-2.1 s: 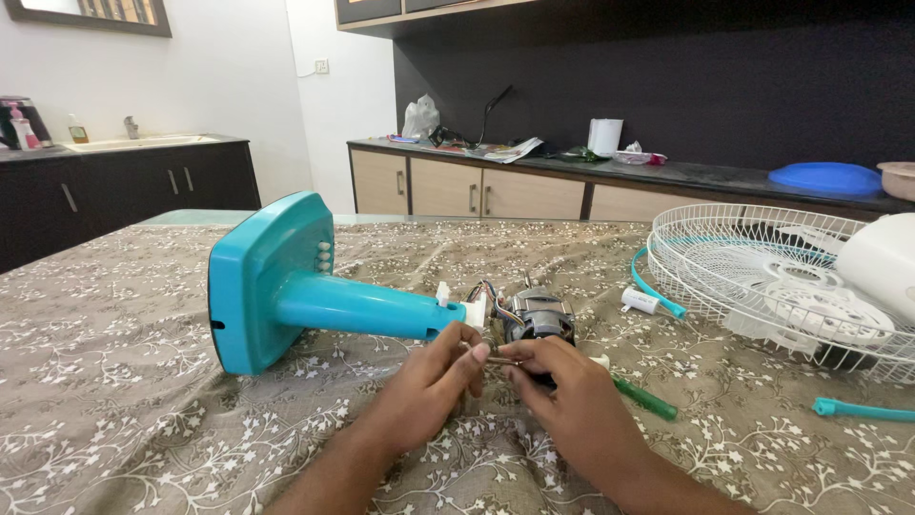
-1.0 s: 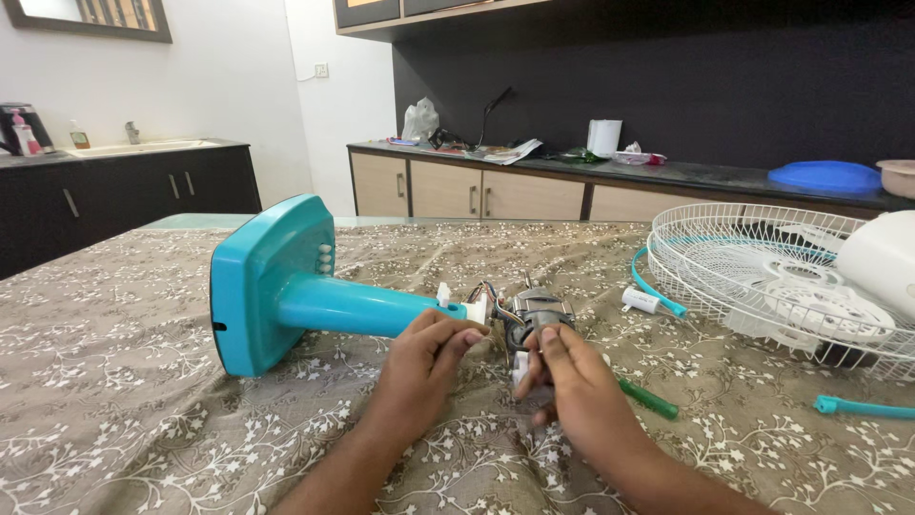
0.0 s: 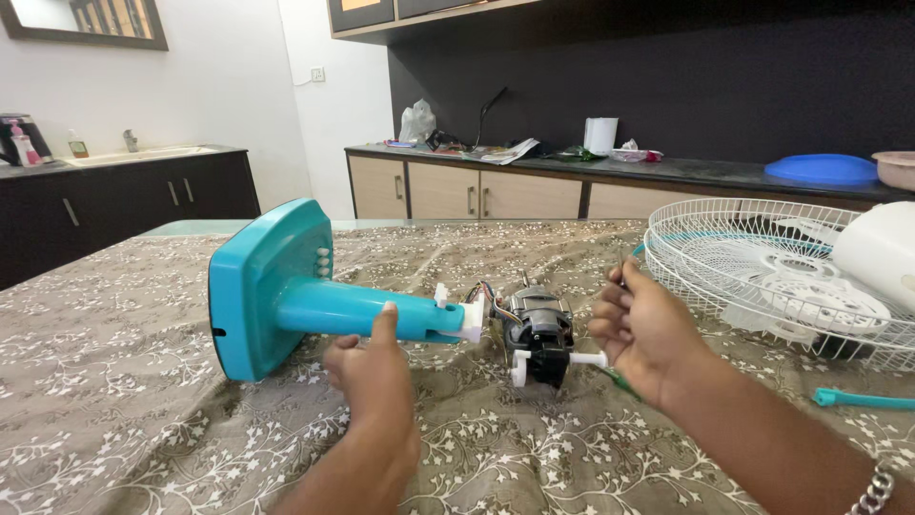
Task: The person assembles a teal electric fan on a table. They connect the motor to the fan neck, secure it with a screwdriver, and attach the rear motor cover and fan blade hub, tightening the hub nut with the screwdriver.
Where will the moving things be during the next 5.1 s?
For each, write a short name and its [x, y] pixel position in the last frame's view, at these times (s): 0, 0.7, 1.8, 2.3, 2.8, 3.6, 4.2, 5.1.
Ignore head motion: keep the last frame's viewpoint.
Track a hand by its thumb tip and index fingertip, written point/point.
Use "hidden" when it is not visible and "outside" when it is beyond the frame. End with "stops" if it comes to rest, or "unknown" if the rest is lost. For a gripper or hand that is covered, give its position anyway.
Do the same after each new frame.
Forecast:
teal fan base with neck: [307, 299] [307, 299] [307, 299] [307, 299] [307, 299] [304, 298] [300, 292] [324, 287]
metal fan motor with black gearbox: [539, 332] [539, 332] [539, 332] [539, 332] [539, 332] [539, 332] [539, 332] [543, 354]
left hand: [388, 316]/[357, 341] [407, 306]/[423, 326] [436, 355]/[441, 347] [446, 338]/[448, 333] [442, 335]/[445, 319] [448, 313]/[447, 308] [426, 282]/[440, 303] [436, 301]/[444, 321]
right hand: [629, 263]/[613, 284] [486, 361]/[467, 364] [472, 278]/[474, 269] [465, 296]/[467, 288] [462, 299]/[460, 290] [461, 302]/[439, 284] [455, 309]/[435, 277] [465, 347]/[460, 304]

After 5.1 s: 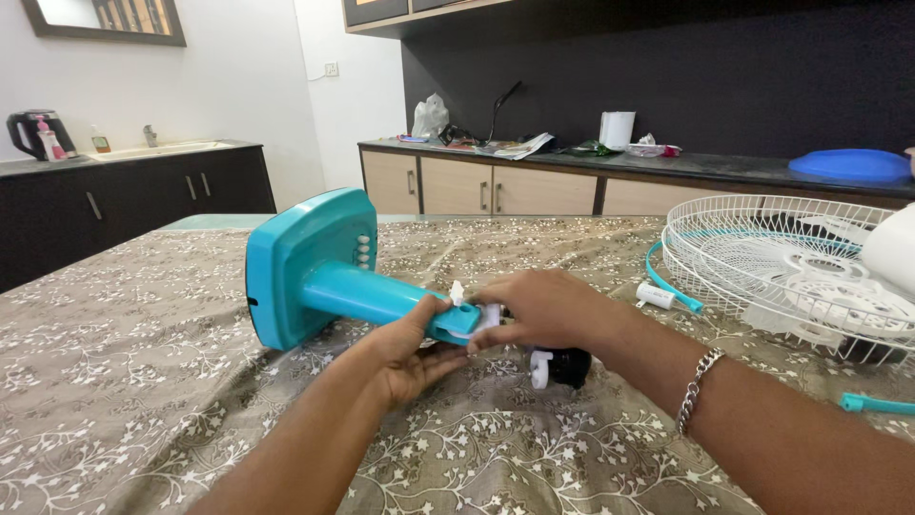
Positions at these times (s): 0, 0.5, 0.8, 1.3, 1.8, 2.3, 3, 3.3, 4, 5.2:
teal fan base with neck: [336, 283] [324, 291] [316, 292] [308, 286] [300, 293] [296, 307] [306, 283] [298, 294] [306, 286] [312, 287]
metal fan motor with black gearbox: [560, 353] [560, 349] [560, 362] [566, 364] [577, 337] [580, 361] [563, 331] [557, 334] [561, 328] [561, 354]
left hand: [447, 298]/[455, 319] [446, 313]/[453, 321] [445, 314]/[455, 327] [424, 285]/[457, 309] [440, 295]/[459, 295] [450, 280]/[472, 287] [438, 299]/[454, 306] [433, 306]/[451, 314] [439, 313]/[454, 322] [439, 313]/[458, 323]
right hand: [477, 345]/[471, 302] [503, 358]/[492, 300] [498, 361]/[494, 298] [498, 361]/[508, 298] [691, 226]/[694, 226] [697, 252]/[688, 244] [617, 249]/[598, 240] [602, 252]/[577, 270] [544, 256]/[537, 278] [514, 249]/[504, 246]

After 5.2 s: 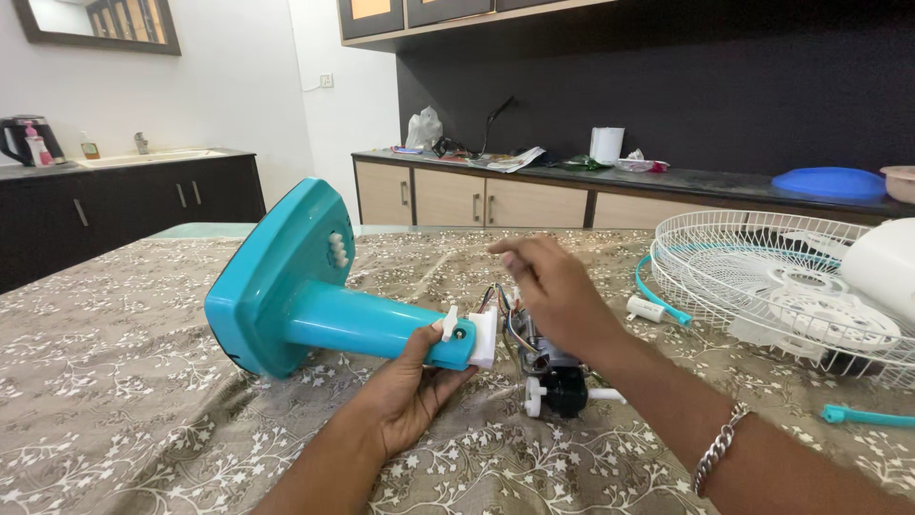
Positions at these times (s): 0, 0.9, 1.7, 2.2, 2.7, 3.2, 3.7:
right hand: [510, 265]/[500, 261] [452, 351]/[463, 331] [460, 341]/[463, 320] [465, 347]/[462, 328] [464, 347]/[465, 334] [464, 339]/[471, 313] [465, 343]/[468, 308]

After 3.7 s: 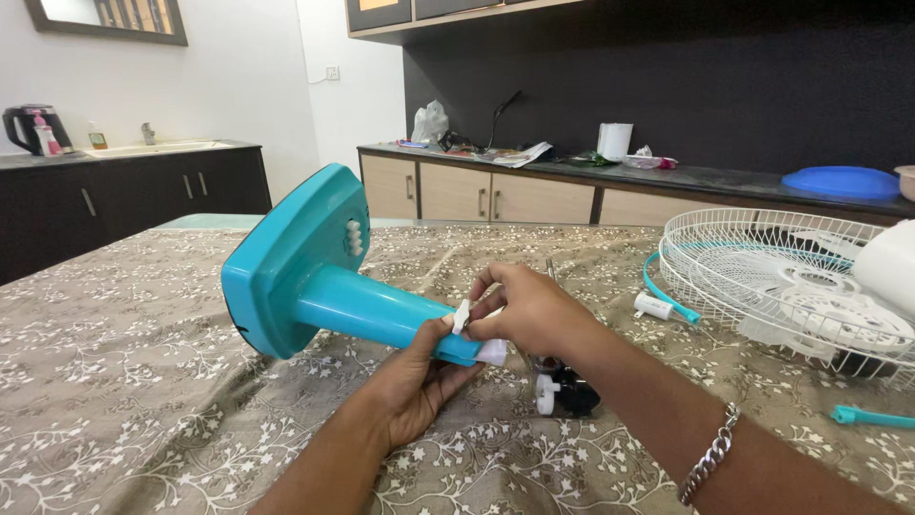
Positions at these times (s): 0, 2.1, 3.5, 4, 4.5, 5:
small metal nut: hidden [470, 422] hidden hidden [475, 328] [465, 333]
right hand: [474, 337]/[476, 303] [394, 25]/[352, 29] [495, 437]/[486, 427] [493, 406]/[490, 386] [480, 337]/[485, 310] [472, 342]/[473, 327]

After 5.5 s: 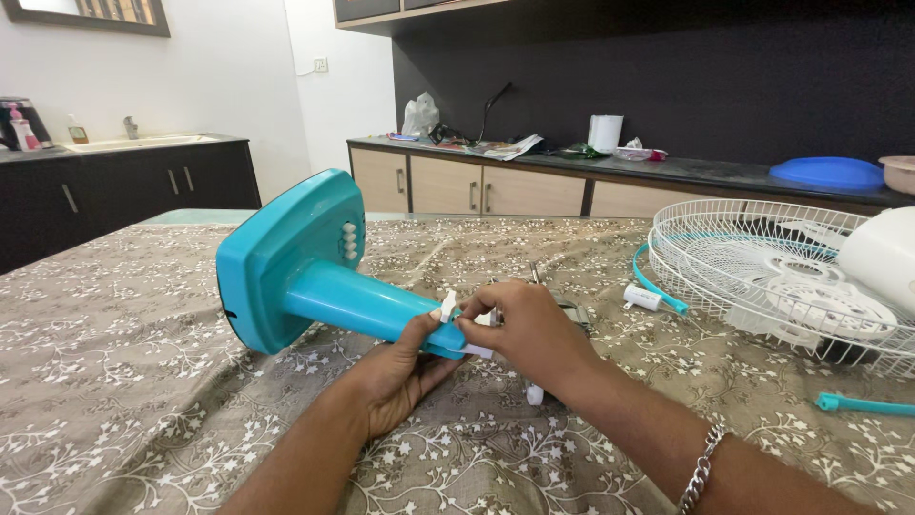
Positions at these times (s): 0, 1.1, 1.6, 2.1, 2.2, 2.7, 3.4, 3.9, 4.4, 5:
right hand: [459, 330]/[468, 321] [457, 329]/[470, 311] [462, 326]/[469, 309] [463, 324]/[473, 304] [463, 323]/[471, 302] [463, 324]/[469, 301] [458, 326]/[471, 307] [459, 332]/[472, 311] [461, 327]/[476, 304] [458, 328]/[474, 314]

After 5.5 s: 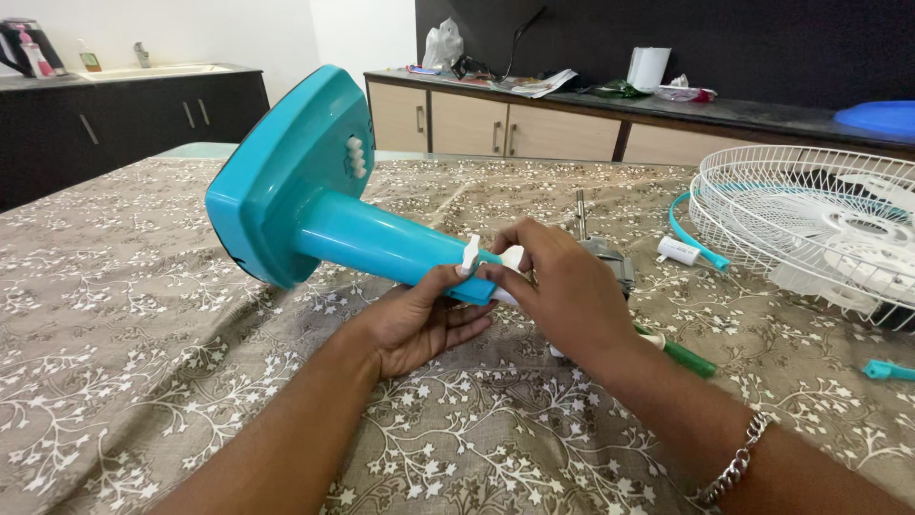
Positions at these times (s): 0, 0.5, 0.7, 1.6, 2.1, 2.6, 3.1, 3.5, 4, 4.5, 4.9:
teal fan base with neck: [322, 213] [322, 214] [323, 213] [327, 212] [337, 221] [328, 217] [312, 226] [304, 169] [237, 160] [262, 220] [271, 228]
metal fan motor with black gearbox: [600, 276] [600, 276] [600, 276] [600, 276] [600, 276] [599, 273] [601, 271] [609, 233] [672, 189] [617, 256] [600, 274]
left hand: [466, 270]/[482, 275] [465, 272]/[480, 274] [466, 272]/[481, 275] [464, 267]/[483, 274] [465, 262]/[482, 279] [463, 264]/[469, 261] [469, 262]/[464, 248] [461, 203]/[433, 192] [397, 130]/[432, 132] [423, 203]/[422, 213] [429, 215]/[432, 225]
right hand: [486, 275]/[501, 253] [485, 290]/[508, 257] [485, 284]/[511, 265] [487, 287]/[509, 272] [532, 268]/[564, 241] [574, 353]/[595, 269] [568, 341]/[568, 286] [578, 302]/[586, 243] [635, 135]/[610, 122] [594, 202]/[575, 211] [586, 222]/[573, 232]

